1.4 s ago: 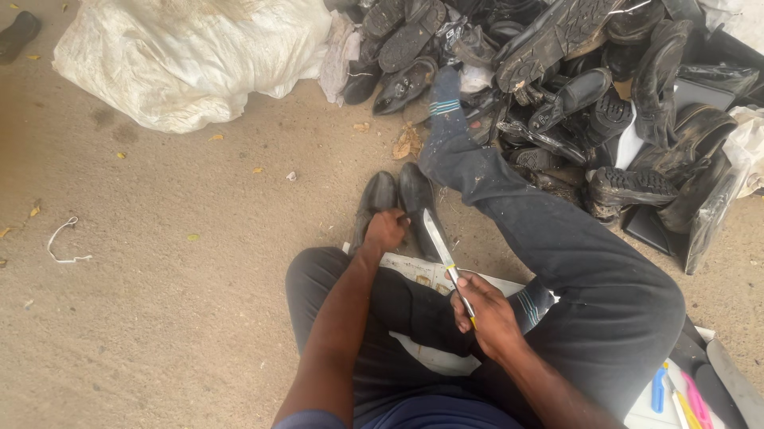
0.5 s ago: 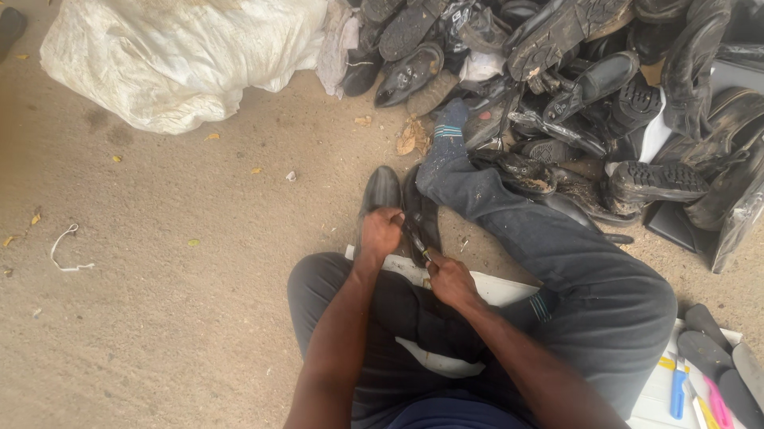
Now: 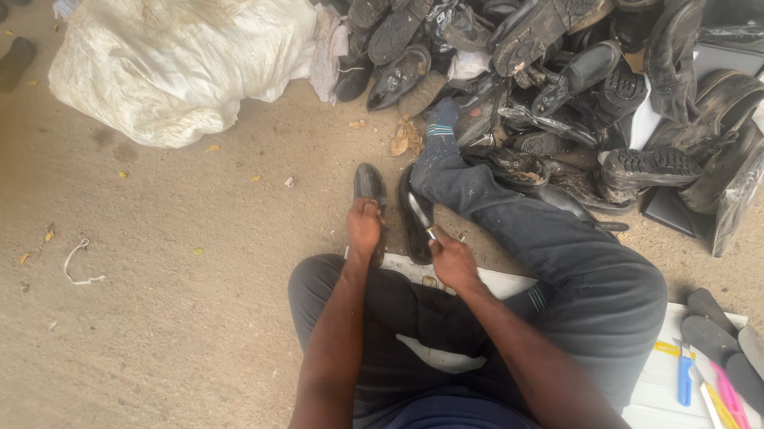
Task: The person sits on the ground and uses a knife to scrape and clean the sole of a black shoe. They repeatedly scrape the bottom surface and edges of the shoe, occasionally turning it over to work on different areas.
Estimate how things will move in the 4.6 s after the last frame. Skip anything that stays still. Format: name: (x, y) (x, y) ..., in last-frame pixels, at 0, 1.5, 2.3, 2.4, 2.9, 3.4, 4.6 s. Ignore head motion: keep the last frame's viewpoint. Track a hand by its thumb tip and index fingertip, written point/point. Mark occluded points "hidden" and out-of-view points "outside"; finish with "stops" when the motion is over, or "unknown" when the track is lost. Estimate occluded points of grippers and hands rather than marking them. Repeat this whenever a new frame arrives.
knife with yellow and black handle: (429, 230) (460, 255) (447, 226) (448, 227) (444, 232) (431, 233) (445, 256)
black shoe with white-stitched sole: (417, 216) (405, 212) (403, 198) (405, 196) (405, 196) (402, 196) (416, 209)
black shoe with strap: (369, 209) (360, 184) stops
left hand: (373, 202)/(380, 203) (419, 206)/(419, 202) (415, 212)/(419, 206) (417, 209)/(419, 205) (416, 210)/(416, 203) (414, 209)/(413, 203) (409, 228)/(410, 223)
right hand: (434, 243)/(434, 227) (465, 275)/(468, 256) (450, 239)/(450, 227) (452, 238)/(451, 229) (449, 242)/(449, 234) (437, 248)/(432, 243) (446, 267)/(447, 262)

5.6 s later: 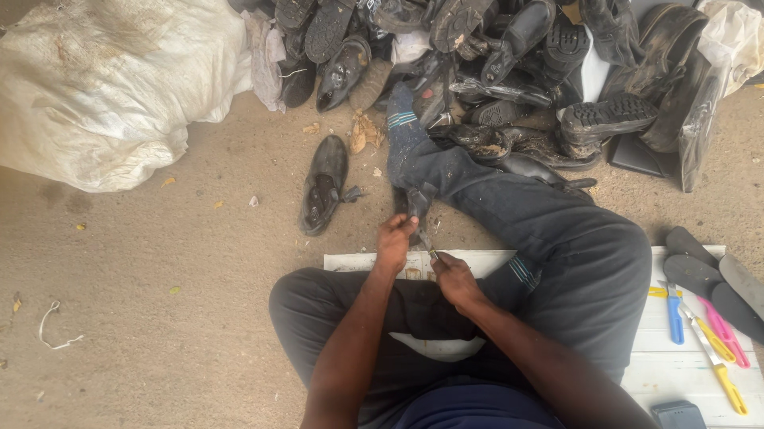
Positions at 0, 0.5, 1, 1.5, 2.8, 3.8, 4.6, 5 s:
knife with yellow and black handle: (431, 251) (428, 248) (423, 257) (416, 260) (429, 227) (415, 209) (407, 242) (405, 254)
black shoe with white-stitched sole: (411, 212) (414, 215) (412, 211) (411, 208) (361, 231) (358, 229) (363, 228) (365, 230)
left hand: (417, 218)/(418, 219) (409, 216)/(412, 214) (395, 209)/(402, 204) (400, 202)/(405, 199) (405, 200)/(399, 196) (398, 202)/(396, 202) (382, 191)/(385, 196) (374, 187)/(375, 186)
right hand: (432, 259)/(430, 258) (427, 261)/(428, 262) (419, 262)/(416, 262) (415, 274)/(409, 275) (435, 239)/(432, 245) (421, 215)/(421, 211) (409, 254)/(412, 247) (409, 267)/(414, 265)

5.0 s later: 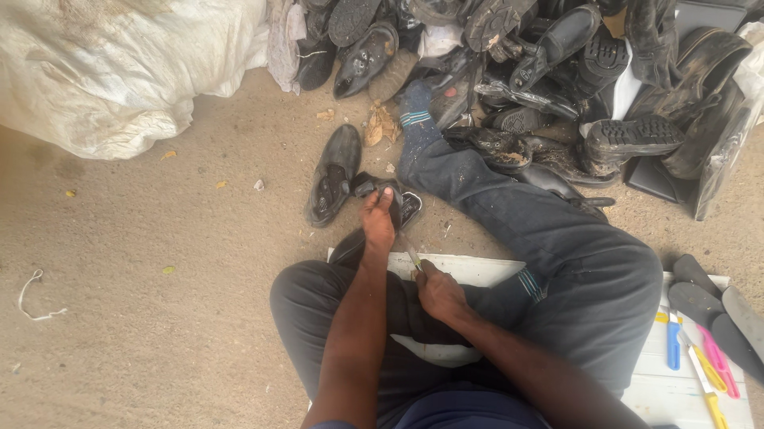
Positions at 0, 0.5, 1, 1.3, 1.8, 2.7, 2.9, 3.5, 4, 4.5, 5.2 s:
knife with yellow and black handle: (414, 257) (416, 266) (416, 253) (418, 225) (420, 241) (421, 251) (415, 246) (410, 285) (404, 293) (437, 278) (444, 280)
black shoe with white-stitched sole: (376, 229) (377, 232) (377, 230) (379, 222) (385, 219) (390, 217) (398, 216) (408, 213) (397, 222) (419, 223) (435, 219)
left hand: (389, 186)/(391, 184) (395, 192)/(399, 190) (386, 245)/(368, 224) (396, 211)/(378, 195) (401, 216)/(399, 206) (403, 218)/(398, 220) (406, 221)/(400, 222) (412, 209)/(406, 229) (408, 234)/(384, 224) (428, 232)/(415, 238) (436, 220)/(430, 235)
right hand: (417, 271)/(422, 269) (422, 276)/(425, 273) (421, 263)/(419, 250) (422, 238)/(421, 227) (422, 249)/(422, 240) (424, 262)/(424, 260) (418, 256)/(418, 251) (410, 297)/(412, 295) (405, 308)/(405, 317) (436, 284)/(437, 285) (448, 295)/(447, 294)

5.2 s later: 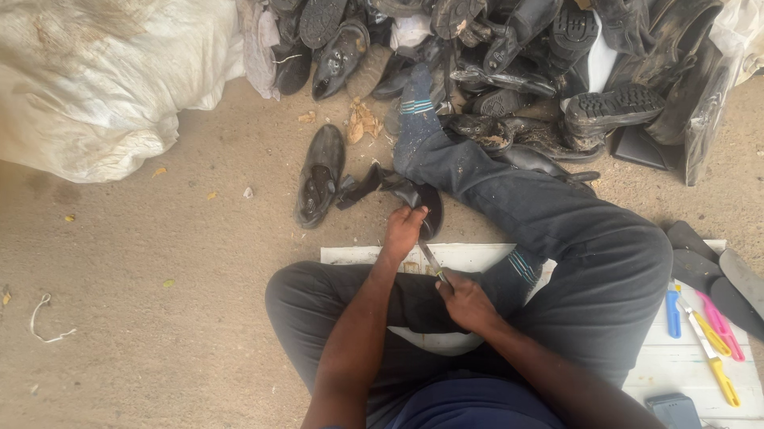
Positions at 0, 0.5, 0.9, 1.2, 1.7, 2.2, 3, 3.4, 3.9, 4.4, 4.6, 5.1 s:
knife with yellow and black handle: (436, 267) (424, 267) (429, 210) (416, 201) (416, 226) (448, 226) (441, 235) (456, 234) (444, 240) (455, 201) (456, 204) (453, 194)
black shoe with white-stitched sole: (423, 207) (419, 207) (421, 207) (421, 207) (421, 207) (421, 207) (421, 207) (421, 207) (421, 207) (417, 204) (418, 199) (9, 39)
black leather shoe upper: hidden (373, 196) (370, 188) (376, 200) (376, 216) (362, 250) (362, 223) (347, 222) outside hidden hidden hidden
left hand: (424, 208)/(420, 224) (397, 209)/(394, 217) (395, 210)/(384, 178) (402, 202)/(392, 202) (394, 212)/(387, 216) (386, 240)/(376, 239) (400, 211)/(392, 213) (340, 250)/(336, 255) outside (409, 222)/(402, 222) (415, 209)/(415, 216) (86, 140)/(97, 137)
right hand: (440, 282)/(441, 281) (425, 282)/(427, 275) (434, 225)/(432, 207) (421, 207)/(419, 192) (423, 235)/(419, 225) (462, 239)/(457, 229) (449, 241)/(446, 235) (466, 243)/(462, 238) (454, 248)/(448, 237) (460, 216)/(461, 202) (461, 220)/(463, 206) (459, 209)/(463, 195)

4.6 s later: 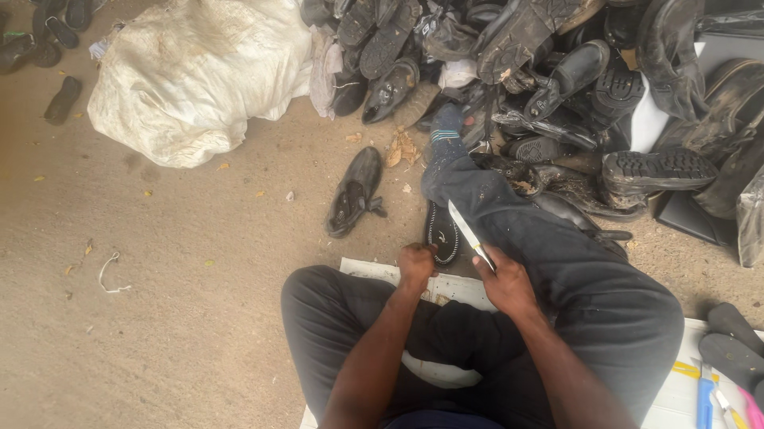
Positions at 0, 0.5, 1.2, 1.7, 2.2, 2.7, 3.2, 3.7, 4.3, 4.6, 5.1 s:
knife with yellow and black handle: (474, 242) (473, 231) (459, 235) (449, 249) (410, 223) (421, 239) (406, 267) (386, 296) (450, 277) (452, 272) (434, 278)
black shoe with white-stitched sole: (442, 231) (129, 55) hidden hidden hidden hidden hidden hidden hidden hidden hidden
black shoe with strap: (355, 192) (355, 192) (396, 212) (397, 219) (397, 218) (395, 217) (397, 215) (391, 220) (405, 207) stops
left hand: (436, 240)/(435, 247) (164, 137)/(175, 135) (409, 234)/(410, 228) (408, 234)/(399, 227) (402, 235)/(404, 228) (398, 230)/(397, 223) (391, 227)/(390, 222) (377, 216)/(376, 211) (415, 246)/(412, 237) (426, 236)/(420, 232) (422, 235)/(416, 229)
right hand: (476, 259)/(482, 245) (476, 247)/(483, 235) (462, 253)/(466, 237) (454, 262)/(456, 245) (422, 241)/(421, 225) (425, 251)/(425, 255) (411, 272)/(408, 270) (392, 309)/(395, 317) (453, 295)/(456, 286) (454, 286)/(451, 281) (436, 291)/(440, 284)

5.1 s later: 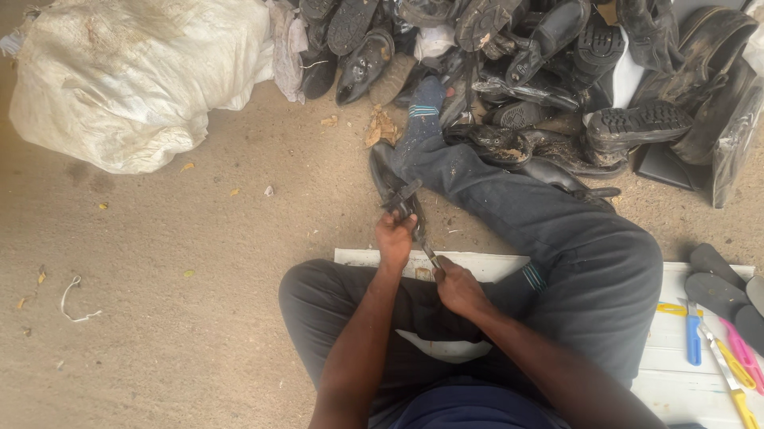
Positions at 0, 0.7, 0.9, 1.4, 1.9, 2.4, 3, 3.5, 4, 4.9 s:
knife with yellow and black handle: (431, 256) (429, 238) (423, 260) (436, 253) (427, 225) (418, 222) (410, 247) (409, 268) (423, 242) (434, 237)
black shoe with strap: (396, 191) (406, 190) (405, 188) (384, 206) (375, 224) (375, 223) (377, 220) (379, 221) (379, 217) (393, 220)
left hand: (415, 214)/(409, 209) (412, 202)/(410, 198) (427, 218)/(433, 201) (408, 217)/(403, 216) (414, 208)/(403, 207) (402, 200)/(396, 199) (385, 198)/(386, 199) (376, 199)/(372, 201) (395, 230)/(382, 200) (396, 231)/(390, 191)
right hand: (436, 268)/(437, 261) (425, 249)/(421, 243) (424, 270)/(418, 270) (438, 267)/(433, 266) (428, 236)/(430, 237) (419, 232)/(422, 236) (411, 254)/(412, 243) (414, 278)/(416, 278) (427, 253)/(428, 252) (437, 246)/(436, 248)

